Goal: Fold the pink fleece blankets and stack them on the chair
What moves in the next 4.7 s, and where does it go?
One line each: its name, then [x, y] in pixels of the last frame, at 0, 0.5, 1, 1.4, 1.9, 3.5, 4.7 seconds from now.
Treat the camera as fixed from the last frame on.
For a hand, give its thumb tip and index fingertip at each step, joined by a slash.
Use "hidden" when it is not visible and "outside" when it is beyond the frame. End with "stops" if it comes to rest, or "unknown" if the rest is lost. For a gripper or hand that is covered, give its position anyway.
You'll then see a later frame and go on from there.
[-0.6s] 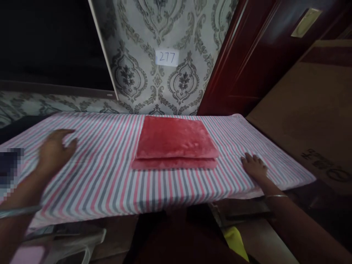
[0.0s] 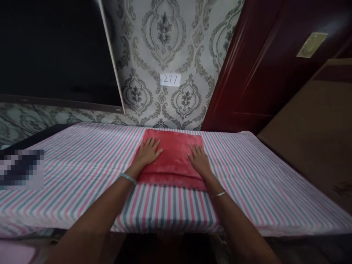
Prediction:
left hand: [161, 149]/[159, 140] [152, 148]/[147, 139] [146, 147]/[145, 147] [145, 145]/[139, 139] [143, 145]/[140, 143] [143, 150]/[137, 143] [153, 188]/[153, 171]
right hand: [189, 152]/[190, 144] [199, 153]/[202, 148] [200, 152]/[203, 146] [199, 152]/[204, 143] [203, 152]/[202, 148] [203, 146]/[203, 143] [142, 147]/[143, 142]

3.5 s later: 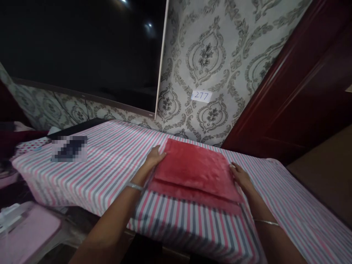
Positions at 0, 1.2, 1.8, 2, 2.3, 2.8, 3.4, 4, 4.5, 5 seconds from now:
left hand: [169, 153]/[163, 146] [172, 192]/[174, 176] [169, 189]/[173, 176] [164, 172]/[170, 165] [175, 153]/[178, 146] [173, 155]/[175, 148] [184, 151]/[185, 143] unknown
right hand: [227, 163]/[226, 160] [165, 150]/[166, 146] [169, 154]/[169, 144] [170, 172]/[167, 161] [164, 185]/[161, 171] [164, 187]/[161, 172] [188, 183]/[183, 168] [190, 198]/[187, 180] [201, 188]/[197, 172] [203, 189]/[203, 173]

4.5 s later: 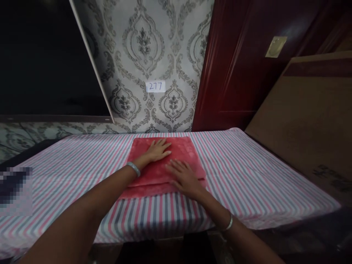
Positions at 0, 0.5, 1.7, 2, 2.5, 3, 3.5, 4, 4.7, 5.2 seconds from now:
left hand: [171, 152]/[171, 144] [183, 149]/[183, 141] [191, 148]/[190, 142] [191, 148]/[190, 142] [181, 141]/[180, 134] [164, 150]/[164, 142] [165, 150]/[165, 143] [161, 151]/[162, 142] [148, 163]/[150, 154] [148, 162]/[150, 154]
right hand: [169, 180]/[164, 165] [174, 179]/[171, 165] [174, 179]/[171, 165] [175, 179]/[172, 165] [176, 177]/[172, 164] [161, 188]/[157, 173] [163, 188]/[157, 174] [163, 186]/[158, 172] [145, 191]/[140, 176] [146, 193]/[141, 179]

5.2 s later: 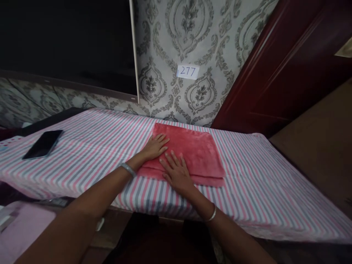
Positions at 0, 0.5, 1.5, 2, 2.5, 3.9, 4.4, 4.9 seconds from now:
pink fleece blanket: [183, 153] [183, 153] [183, 153] [183, 152] [182, 150] [176, 157] stops
left hand: [166, 147]/[169, 140] [168, 154]/[170, 144] [167, 153]/[168, 144] [154, 152]/[147, 140] [157, 149]/[148, 140] [183, 189]/[191, 172] [183, 190]/[191, 172] [168, 183]/[174, 166]
right hand: [163, 175]/[159, 161] [201, 158]/[201, 148] [203, 164]/[202, 153] [218, 164]/[218, 156] unknown

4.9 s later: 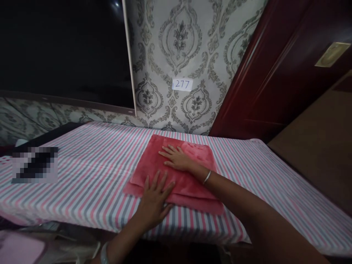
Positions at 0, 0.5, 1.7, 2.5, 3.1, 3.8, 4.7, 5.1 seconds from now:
left hand: [169, 200]/[175, 181] [169, 201]/[175, 182] [156, 195]/[157, 178] [154, 193]/[156, 177] [200, 207]/[204, 188] [208, 213]/[214, 195] [180, 204]/[187, 185] [180, 204]/[187, 188]
right hand: [162, 162]/[158, 152] [169, 147]/[168, 142] [148, 147]/[148, 142] [151, 147]/[151, 139] [191, 159]/[188, 150] [195, 149]/[195, 144] [177, 171]/[174, 159] [178, 171]/[174, 159]

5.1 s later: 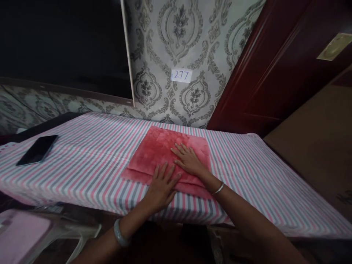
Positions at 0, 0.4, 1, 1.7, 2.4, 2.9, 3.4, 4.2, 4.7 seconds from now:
pink fleece blanket: [173, 158] [173, 158] [173, 158] [173, 158] [173, 158] [173, 158] [176, 158] [175, 157] [184, 132]
left hand: [173, 189]/[181, 175] [170, 180]/[177, 170] [162, 156]/[159, 144] [157, 159]/[157, 147] [147, 172]/[151, 159] [132, 178]/[143, 163] [126, 175]/[141, 160] [128, 170]/[141, 159] unknown
right hand: [173, 160]/[170, 149] [176, 157]/[175, 145] [180, 161]/[183, 149] [186, 167]/[187, 156] [194, 184]/[192, 169] [203, 193]/[201, 174] [208, 195]/[206, 172] [208, 184]/[206, 170] [249, 120]/[248, 118]

